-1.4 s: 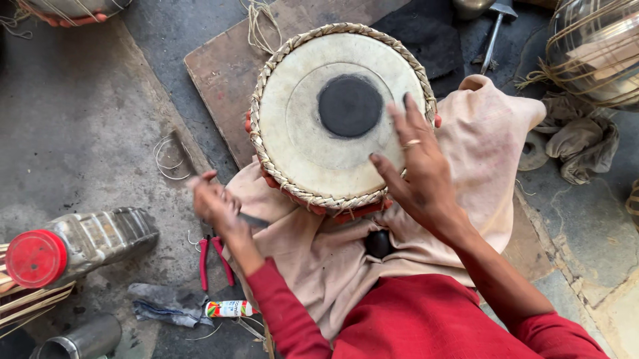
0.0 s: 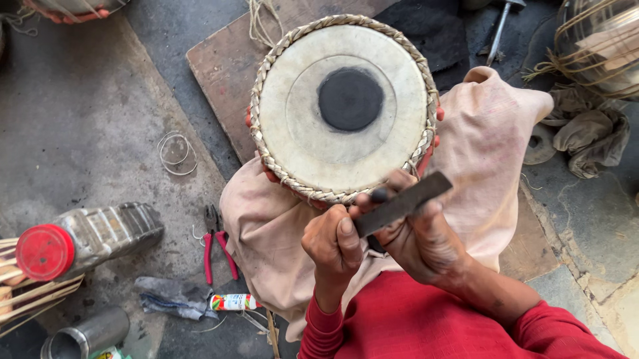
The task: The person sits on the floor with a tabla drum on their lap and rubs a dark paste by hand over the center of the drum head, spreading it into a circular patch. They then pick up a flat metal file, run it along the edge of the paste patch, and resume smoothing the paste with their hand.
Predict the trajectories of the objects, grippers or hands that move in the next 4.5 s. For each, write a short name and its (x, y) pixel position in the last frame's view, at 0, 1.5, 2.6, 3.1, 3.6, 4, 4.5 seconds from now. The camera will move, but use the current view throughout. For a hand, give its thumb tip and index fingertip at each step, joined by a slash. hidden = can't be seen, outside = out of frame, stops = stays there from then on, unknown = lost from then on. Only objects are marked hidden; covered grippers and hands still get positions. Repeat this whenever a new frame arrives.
flat metal file blade: (401, 204) (398, 202) (390, 226) (214, 153) (379, 183) (362, 122) (362, 100)
left hand: (345, 216)/(351, 228) (360, 216)/(352, 233) (352, 221)/(345, 231) (204, 178)/(226, 186) (329, 192)/(326, 197) (311, 157)/(316, 141) (302, 126)/(307, 107)
right hand: (436, 206)/(388, 187) (399, 214)/(427, 167) (424, 222)/(417, 207) (387, 169)/(385, 133) (390, 199)/(397, 194) (412, 143)/(412, 130) (417, 123)/(418, 113)

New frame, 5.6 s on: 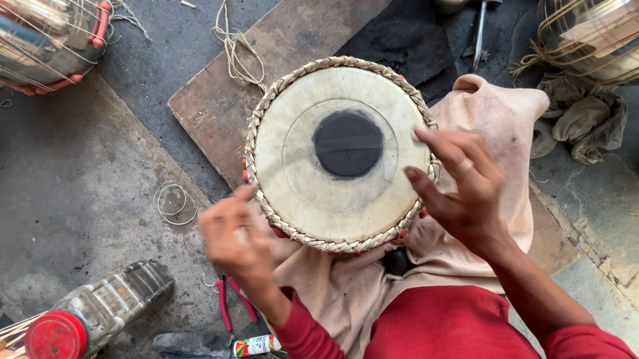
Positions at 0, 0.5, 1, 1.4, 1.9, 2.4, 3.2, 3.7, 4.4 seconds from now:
tabla drum with cream head and black center: (342, 155) (342, 152) (336, 152) (338, 155) (338, 155) (330, 145) (316, 140) (333, 153) (339, 170)
left hand: (247, 199)/(248, 189) (255, 191)/(252, 191) (242, 190)/(241, 193) (197, 171)/(196, 157) (397, 173)/(389, 132) (363, 93)/(352, 79) (390, 145)/(390, 125) (345, 116)/(338, 106) (435, 223)/(419, 216)
right hand: (399, 168)/(410, 133) (358, 170)/(351, 125) (380, 155)/(381, 117) (501, 129)/(490, 127) (497, 126)/(485, 126) (425, 116)/(416, 84) (415, 107)/(399, 84) (427, 118)/(412, 95) (425, 195)/(435, 168)

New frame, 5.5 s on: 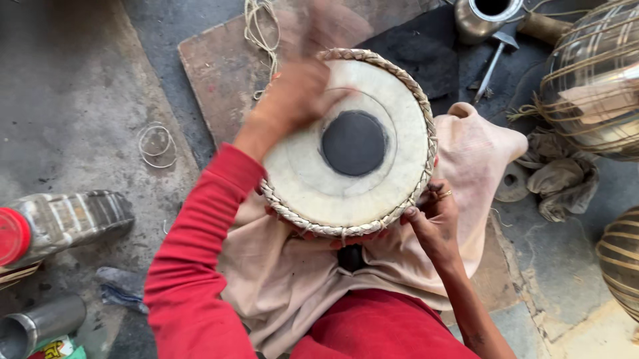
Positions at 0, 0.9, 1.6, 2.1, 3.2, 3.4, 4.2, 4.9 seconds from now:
left hand: (363, 116)/(340, 115) (468, 191)/(494, 133) (428, 189)/(427, 119) (364, 80)/(332, 13) (399, 138)/(358, 84) (428, 118)/(398, 61) (425, 112)/(399, 51) (424, 148)/(418, 84)
right hand: (404, 205)/(418, 189) (408, 208)/(417, 192) (402, 219)/(412, 199) (398, 216)/(410, 204) (390, 229)/(404, 209) (388, 226)/(408, 205) (386, 221)/(417, 205) (390, 221)/(413, 207)

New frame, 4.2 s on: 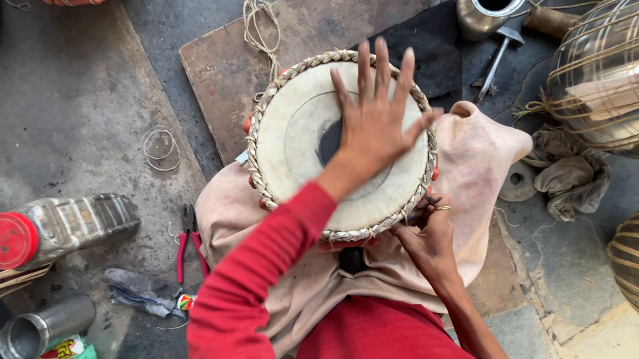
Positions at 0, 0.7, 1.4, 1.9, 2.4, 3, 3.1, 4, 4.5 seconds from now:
tabla drum with cream head and black center: (341, 146) (342, 146) (346, 144) (346, 141) (346, 141) (346, 141) (346, 141) (356, 129) (363, 124)
smooth black polishing stone: (351, 259) (351, 259) (353, 257) (353, 261) (383, 268) (398, 198) (381, 208) hidden hidden
left hand: (423, 112)/(395, 50) (423, 149)/(416, 84) (270, 110)/(257, 82) (306, 244)/(288, 239) (306, 319)/(295, 307) (300, 282)/(270, 256) (291, 247)/(252, 225) (355, 194)/(350, 173) (356, 185)/(353, 163)
right hand: (387, 222)/(418, 206) (390, 222)/(414, 208) (359, 266)/(360, 252) (356, 273)/(351, 251) (376, 267)/(382, 242) (382, 186)/(390, 168) (396, 158)/(376, 160) (390, 92)/(394, 82) (400, 47)/(410, 43)

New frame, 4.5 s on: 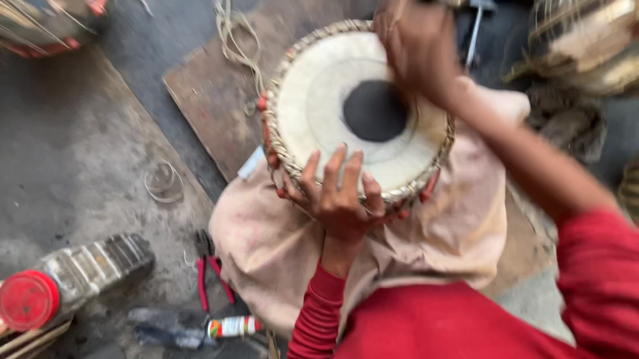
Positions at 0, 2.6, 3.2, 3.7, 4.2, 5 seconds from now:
tabla drum with cream head and black center: (359, 115) (368, 104) (368, 108) (368, 96) (349, 126) (346, 138)
left hand: (365, 175)/(357, 155) (381, 170)/(331, 133) (400, 164)/(334, 129) (394, 173)/(332, 158) (355, 192)/(303, 191) (354, 154)/(351, 146)

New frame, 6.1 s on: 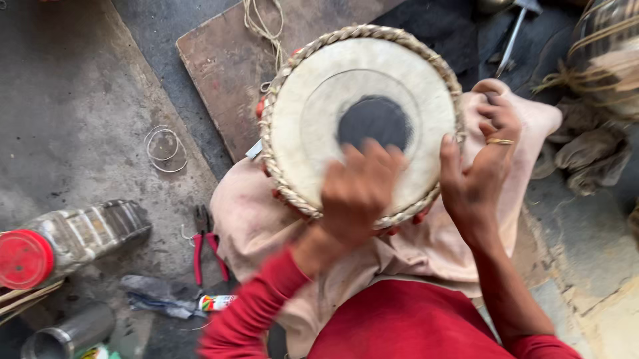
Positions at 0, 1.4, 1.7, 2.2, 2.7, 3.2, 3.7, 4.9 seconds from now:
tabla drum with cream head and black center: (361, 128) (396, 100) (397, 101) (398, 96) (397, 103) (400, 98) (398, 103) (395, 99)
left hand: (382, 146)/(373, 147) (373, 175)/(375, 146) (370, 171)/(373, 144) (383, 166)/(380, 139) (366, 169)/(358, 142) (370, 169)/(356, 144) (366, 168)/(350, 142) (369, 167)/(353, 152)
right hand: (440, 139)/(461, 117) (417, 56)/(422, 57) (425, 26)/(428, 52) (396, 83)/(398, 89) outside/(429, 21) (372, 100)/(378, 102) (404, 9)/(411, 25) (361, 53)/(371, 61)

